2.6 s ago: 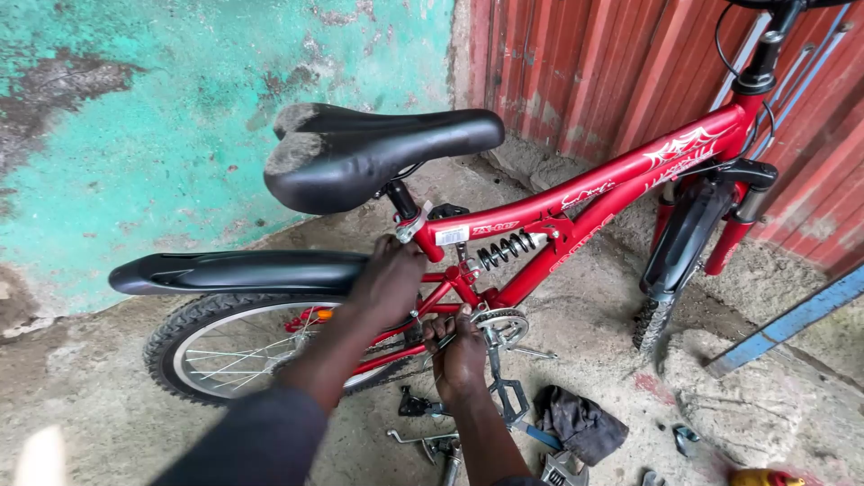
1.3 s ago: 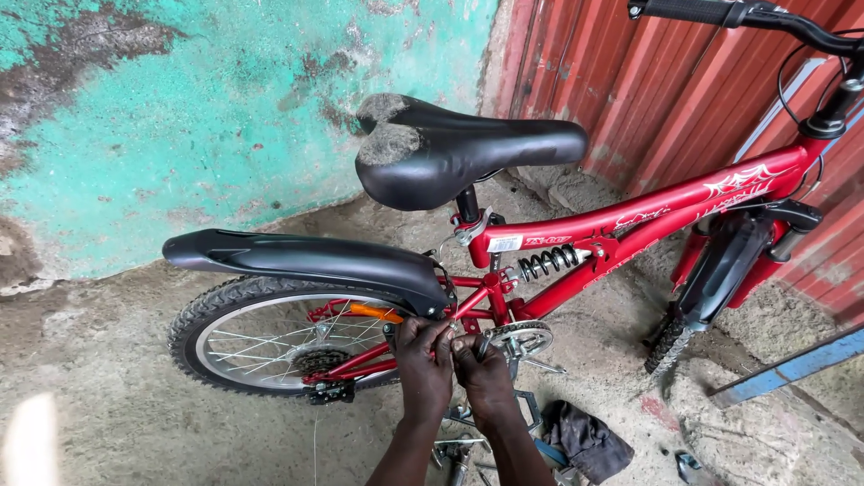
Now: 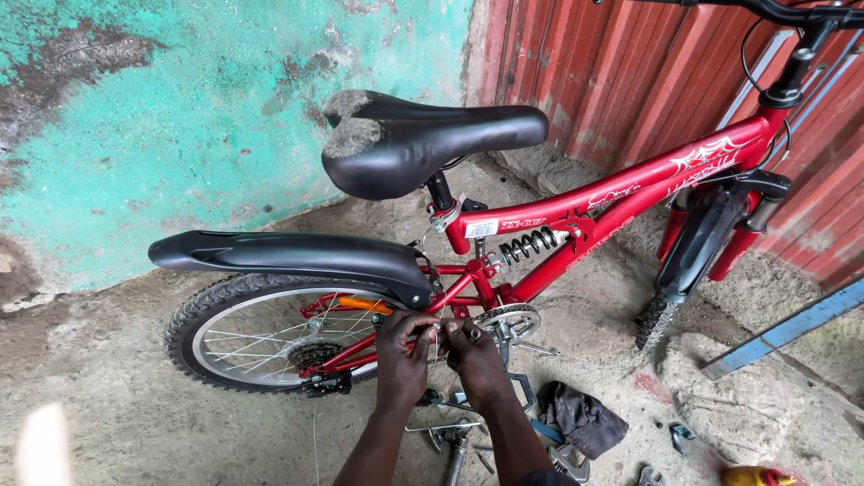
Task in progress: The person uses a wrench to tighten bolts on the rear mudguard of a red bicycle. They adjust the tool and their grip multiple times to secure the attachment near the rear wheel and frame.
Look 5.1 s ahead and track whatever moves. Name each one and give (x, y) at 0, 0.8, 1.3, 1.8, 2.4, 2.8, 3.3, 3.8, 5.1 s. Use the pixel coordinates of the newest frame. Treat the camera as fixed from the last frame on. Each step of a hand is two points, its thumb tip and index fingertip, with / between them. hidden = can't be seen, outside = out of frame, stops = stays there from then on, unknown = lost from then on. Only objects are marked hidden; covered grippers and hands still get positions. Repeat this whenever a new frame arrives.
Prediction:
metal hex key: (456, 332) (464, 302) (465, 286) (523, 262) (463, 257) (473, 261) (450, 262) (438, 267) (436, 288)
left hand: (434, 333)/(439, 323) (441, 331)/(440, 318) (442, 329)/(441, 317) (447, 330)/(441, 315) (429, 258)/(421, 242) (434, 309)/(439, 299) (450, 320)/(446, 294) (459, 319)/(445, 296) (453, 335)/(452, 303)
right hand: (451, 327)/(441, 328) (502, 249)/(489, 255) (454, 292)/(446, 289) (519, 259)/(515, 258) (464, 258)/(458, 254) (489, 261)/(488, 249) (446, 266)/(449, 274) (437, 273)/(439, 280) (438, 276)/(450, 293)

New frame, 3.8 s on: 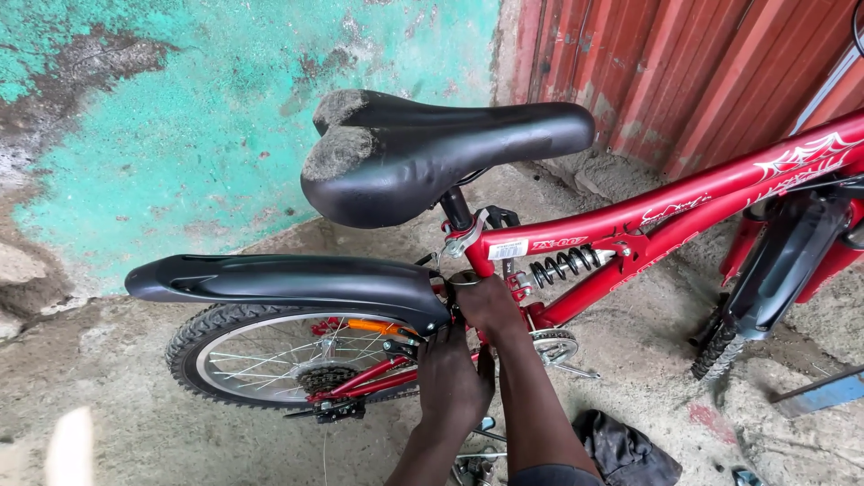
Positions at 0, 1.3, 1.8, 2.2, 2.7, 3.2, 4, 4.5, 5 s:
metal hex key: (460, 285) (455, 317) (483, 370) (509, 419) (479, 338) (469, 342) stops
left hand: (482, 354)/(466, 326) (473, 377)/(473, 340) (463, 405)/(474, 395) (451, 390)/(449, 362) (455, 382)/(453, 364) (453, 367)/(457, 362) stops
right hand: (459, 293)/(461, 299) (458, 304)/(472, 322) (492, 449)/(479, 435) (521, 394)/(513, 400) (500, 321)/(486, 329) (477, 319)/(465, 341) stops

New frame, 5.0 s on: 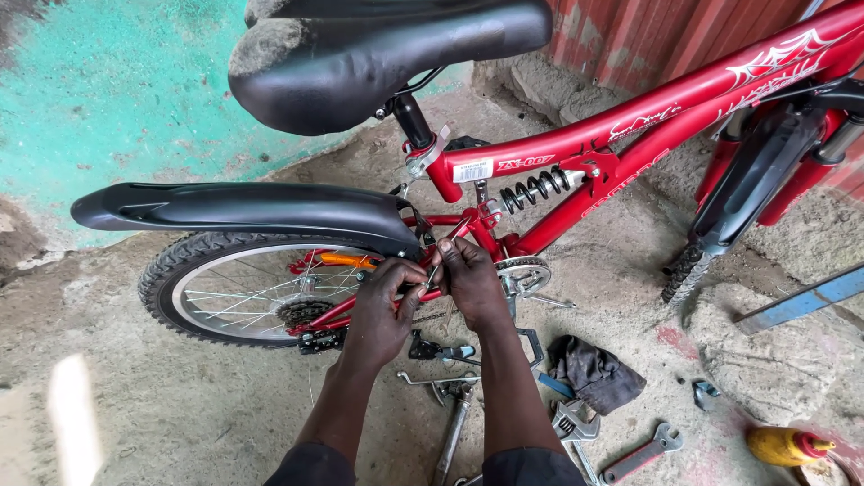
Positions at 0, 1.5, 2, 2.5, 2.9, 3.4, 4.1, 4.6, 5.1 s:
metal hex key: (439, 263) (448, 256) (449, 256) (450, 256) (457, 254) (455, 254) (453, 254) (443, 255) (435, 251)
right hand: (445, 241)/(435, 262) (454, 238)/(442, 258) (453, 239)/(442, 261) (455, 238)/(443, 258) (462, 235)/(450, 256) (461, 236)/(449, 256) (460, 235)/(448, 255) (452, 227)/(441, 253) (439, 234)/(434, 261)

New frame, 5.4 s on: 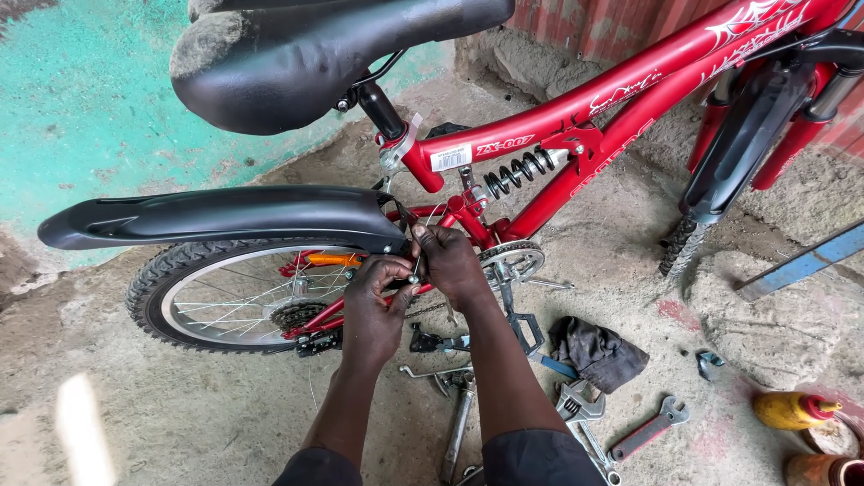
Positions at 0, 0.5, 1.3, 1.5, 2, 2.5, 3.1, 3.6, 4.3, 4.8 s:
metal hex key: (416, 251) (411, 251) (417, 290) (423, 309) (456, 316) (463, 314) hidden hidden hidden hidden
small silver combination wrench: hidden hidden hidden hidden hidden hidden hidden (449, 384) (403, 375) (443, 320)
thin steel brake cable: (447, 311) (447, 311) (406, 300) (396, 298) (387, 334) (392, 323) (342, 354) (339, 357) (324, 326) (415, 272)
left hand: (417, 283)/(410, 279) (416, 285)/(410, 280) (409, 304)/(403, 313) (415, 347)/(409, 349) (394, 365)/(398, 359) (424, 329)/(427, 313) (400, 325)/(408, 299) (396, 325)/(407, 302) (361, 310)/(378, 320) (403, 306)/(411, 304)
right hand: (423, 227)/(416, 255) (414, 235)/(411, 262) (413, 283)/(423, 300) (417, 319)/(420, 331) (451, 325)/(443, 347) (474, 302)/(450, 310) (449, 322)/(416, 347) (478, 318)/(443, 337) (377, 337)/(371, 317) (436, 287)/(430, 294)

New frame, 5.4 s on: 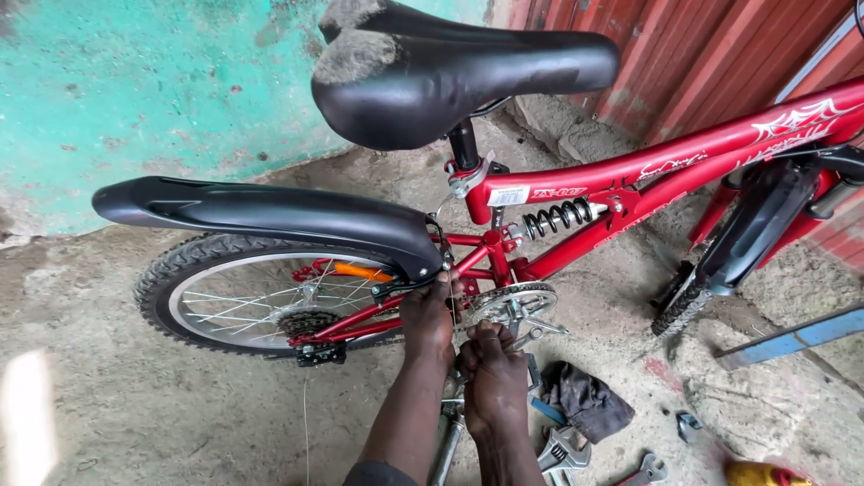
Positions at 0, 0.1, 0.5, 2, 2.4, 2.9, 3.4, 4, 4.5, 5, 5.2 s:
small silver combination wrench: (514, 346) (519, 350) (520, 357) (515, 392) (526, 403) (510, 391) (492, 377) (507, 371) stops
thin steel brake cable: (455, 313) (456, 313) (458, 317) (462, 333) (463, 340) (466, 346) (459, 336) stops
right hand: (485, 324)/(479, 333) (485, 333)/(476, 340) (487, 339)/(481, 345) (494, 366)/(483, 366) (519, 366)/(506, 371) (490, 341)/(477, 354) (491, 358)/(469, 368) (493, 348)/(492, 362) (509, 345)/(497, 363) (500, 345)/(490, 363) (497, 349)/(496, 361)

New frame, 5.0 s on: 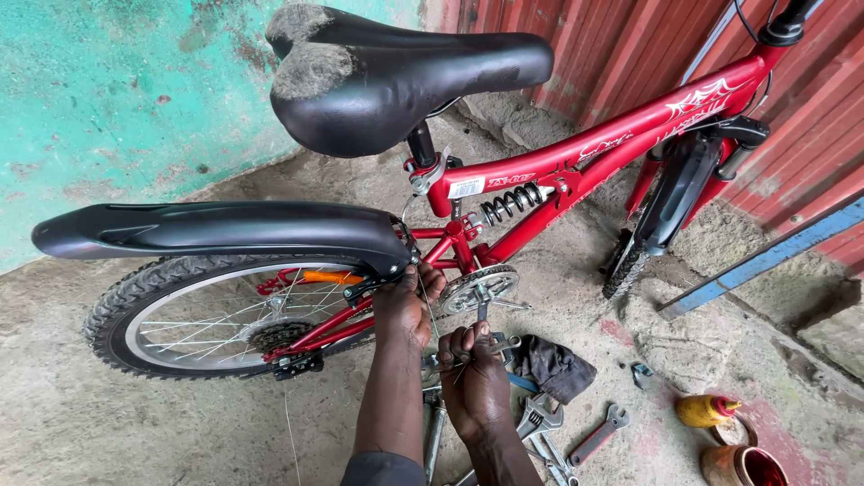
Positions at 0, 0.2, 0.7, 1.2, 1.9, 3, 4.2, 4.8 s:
small silver combination wrench: (487, 351) (490, 351) (491, 354) (479, 362) (494, 346) (443, 251) (444, 246) (472, 237)
thin steel brake cable: (433, 319) (436, 319) (438, 322) (435, 322) (451, 324) hidden (437, 322) (437, 322)
left hand: (408, 265)/(420, 267) (411, 265)/(419, 267) (418, 266)/(419, 264) stops
right hand: (479, 325)/(472, 343) (477, 330)/(477, 340) (491, 326)/(478, 344) (485, 333)/(473, 349) (506, 347)/(494, 362) (430, 265)/(426, 251) (427, 265)/(423, 252) (490, 227)/(463, 231)

